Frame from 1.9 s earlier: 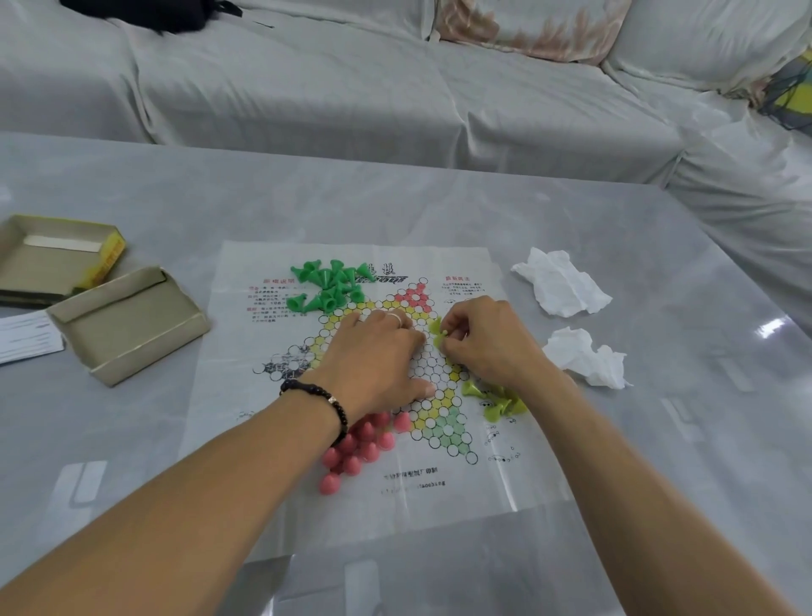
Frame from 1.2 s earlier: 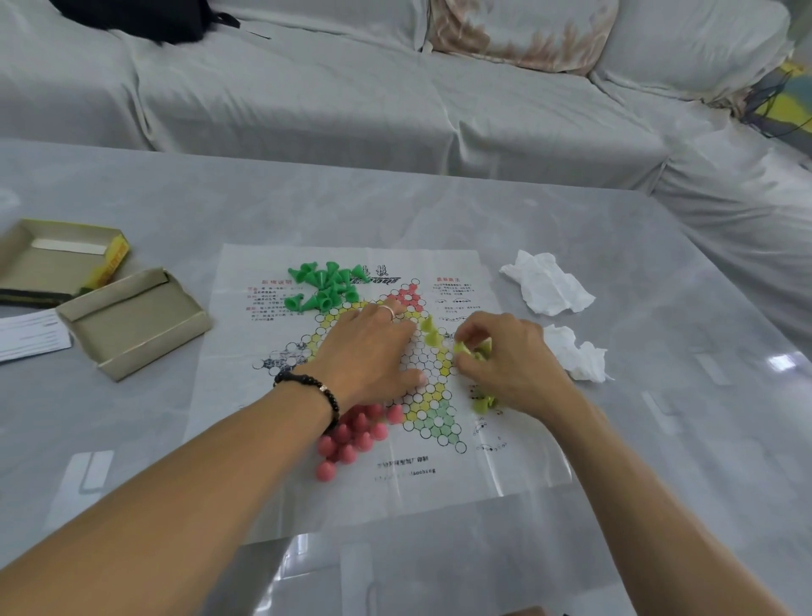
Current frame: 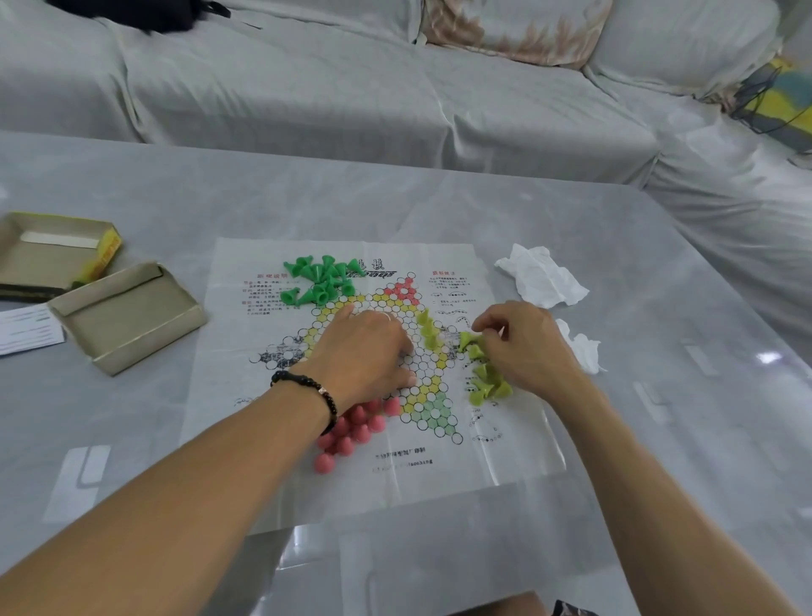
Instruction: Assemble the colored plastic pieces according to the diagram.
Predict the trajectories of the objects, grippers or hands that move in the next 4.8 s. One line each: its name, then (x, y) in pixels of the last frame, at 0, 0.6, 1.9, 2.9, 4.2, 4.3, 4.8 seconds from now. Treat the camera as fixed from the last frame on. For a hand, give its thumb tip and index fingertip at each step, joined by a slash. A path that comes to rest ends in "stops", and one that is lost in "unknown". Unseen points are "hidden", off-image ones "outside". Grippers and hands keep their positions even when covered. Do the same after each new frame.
yellow-green plastic cone piece: (467, 339) (468, 339) (439, 352) stops
yellow-green plastic cone piece: hidden hidden hidden hidden (472, 351) (467, 334) (438, 322)
left hand: (419, 369)/(405, 353) (420, 371)/(414, 346) (420, 373)/(413, 342) (417, 371)/(411, 345) (417, 371)/(413, 347) (418, 371)/(413, 345) (419, 370)/(410, 337)
right hand: (492, 329)/(472, 328) (465, 331)/(459, 331) (438, 354)/(432, 349) (455, 360)/(443, 369) (484, 347)/(463, 345) (473, 330)/(460, 329) (445, 314)/(435, 310)

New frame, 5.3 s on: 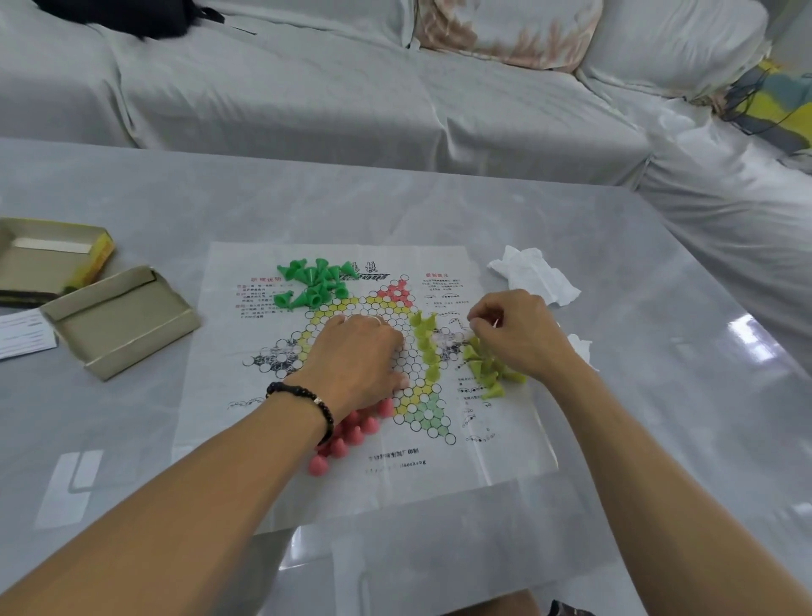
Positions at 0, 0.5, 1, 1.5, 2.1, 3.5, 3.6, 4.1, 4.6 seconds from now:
yellow-green plastic cone piece: hidden (472, 349) (446, 329) (436, 336) stops
yellow-green plastic cone piece: hidden hidden hidden hidden (478, 341) (441, 347) stops
yellow-green plastic cone piece: hidden hidden hidden hidden hidden hidden hidden (492, 392) (488, 376)
right hand: (480, 320)/(467, 324) (474, 345)/(466, 349) (439, 324)/(456, 329) (449, 333)/(436, 326) (488, 321)/(470, 318) (456, 345)/(443, 340) (467, 338)/(457, 335) (497, 399)/(479, 391) (504, 370)/(484, 373)

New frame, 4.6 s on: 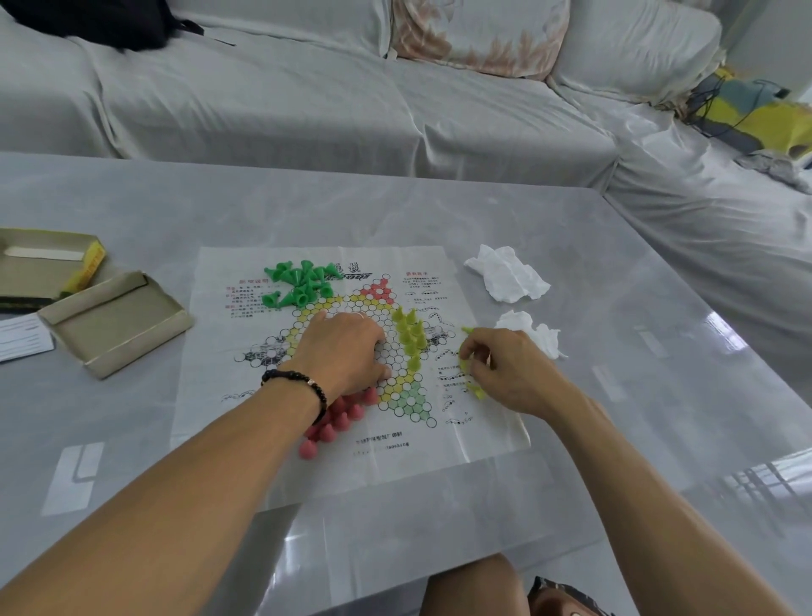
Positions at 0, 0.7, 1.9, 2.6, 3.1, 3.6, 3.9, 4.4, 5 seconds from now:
yellow-green plastic cone piece: (466, 363) (427, 355) stops
yellow-green plastic cone piece: hidden hidden (446, 317) (427, 322) stops
yellow-green plastic cone piece: hidden hidden hidden (468, 357) (462, 354) (444, 323) (432, 333) stops
left hand: (395, 362)/(376, 343) (394, 363)/(377, 343) (397, 363)/(382, 334) stops
right hand: (480, 358)/(461, 361) (431, 355)/(428, 354) (446, 316)/(442, 312) (471, 312)/(445, 311) (471, 349)/(451, 346) (445, 322)/(442, 320) (437, 334)/(432, 330) (435, 335)/(431, 330) (496, 350)/(478, 342)

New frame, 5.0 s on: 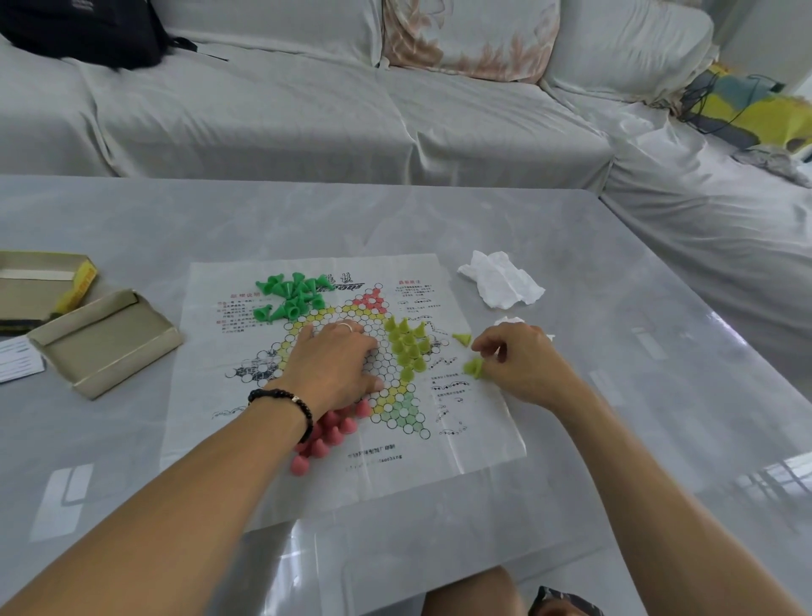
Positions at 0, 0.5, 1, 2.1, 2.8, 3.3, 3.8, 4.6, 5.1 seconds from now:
yellow-green plastic cone piece: (473, 367) (457, 353) (433, 357) stops
yellow-green plastic cone piece: (462, 339) (462, 339) hidden (460, 335) (432, 332) stops
yellow-green plastic cone piece: hidden hidden hidden hidden hidden (474, 366) (458, 345) (437, 346) (439, 347)
right hand: (489, 358)/(471, 350) (457, 350)/(453, 349) (439, 360)/(432, 352) (475, 339)/(459, 343) (437, 332)/(430, 329) (477, 343)/(470, 344) (459, 343)/(456, 343) (446, 349)/(437, 344) (501, 345)/(480, 347)

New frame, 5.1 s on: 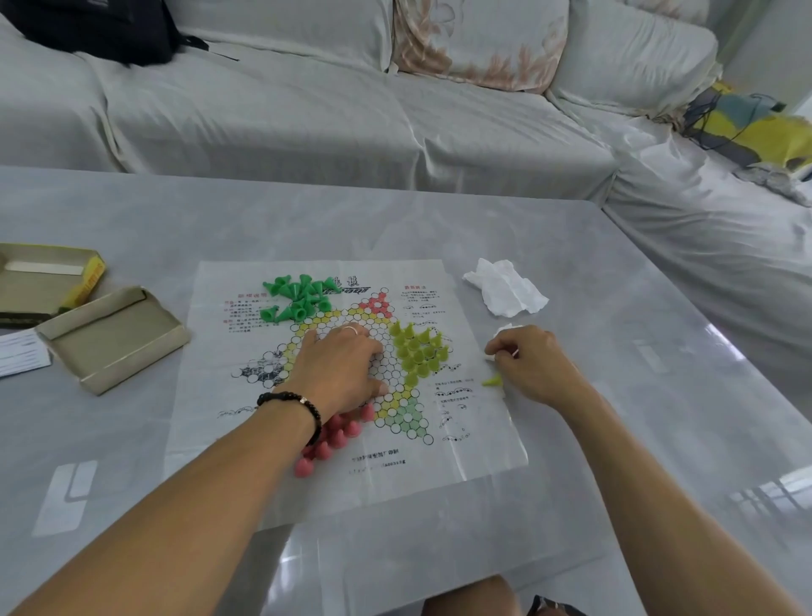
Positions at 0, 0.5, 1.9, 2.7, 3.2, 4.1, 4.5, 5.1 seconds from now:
yellow-green plastic cone piece: (492, 382) (485, 354) hidden (436, 344) (436, 344) (436, 344) (436, 344) hidden
green plastic cone piece: hidden hidden hidden (281, 311) (302, 289) (289, 336) stops
left hand: (392, 384)/(384, 345) (391, 383)/(384, 343) (355, 344)/(342, 315) (252, 366)/(249, 357) (252, 366)/(250, 353) (260, 375)/(255, 338) stops
right hand: (505, 353)/(484, 355) (488, 356)/(479, 355) (432, 311)/(421, 293) (281, 312)/(269, 295) (305, 284)/(301, 279) (295, 336)/(294, 333) (285, 295)/(292, 299) (299, 293)/(295, 292)

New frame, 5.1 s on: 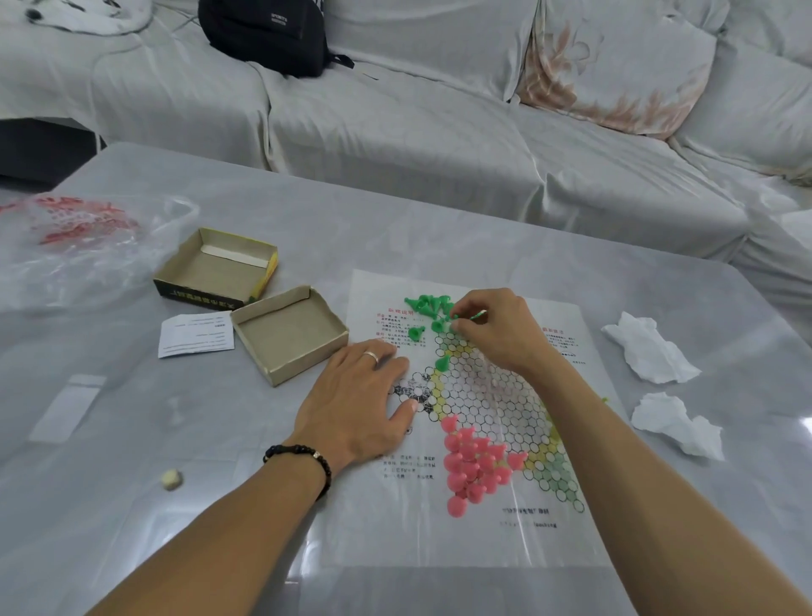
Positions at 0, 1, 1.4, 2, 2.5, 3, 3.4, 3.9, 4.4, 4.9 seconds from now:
green plastic cone piece: (454, 325) (456, 359) stops
green plastic cone piece: hidden (450, 328) (445, 318) (471, 337) (468, 352) stops
green plastic cone piece: hidden hidden hidden hidden hidden (478, 335) (473, 325) (496, 339) (484, 339) (479, 348)
right hand: (454, 319)/(449, 318) (474, 321)/(461, 312) (450, 324)/(442, 311) (475, 330)/(468, 330) (475, 354)/(467, 348) (494, 348)/(480, 330) (472, 321)/(476, 322) (502, 344)/(488, 336) (486, 342)/(479, 335) (501, 329)/(483, 319)

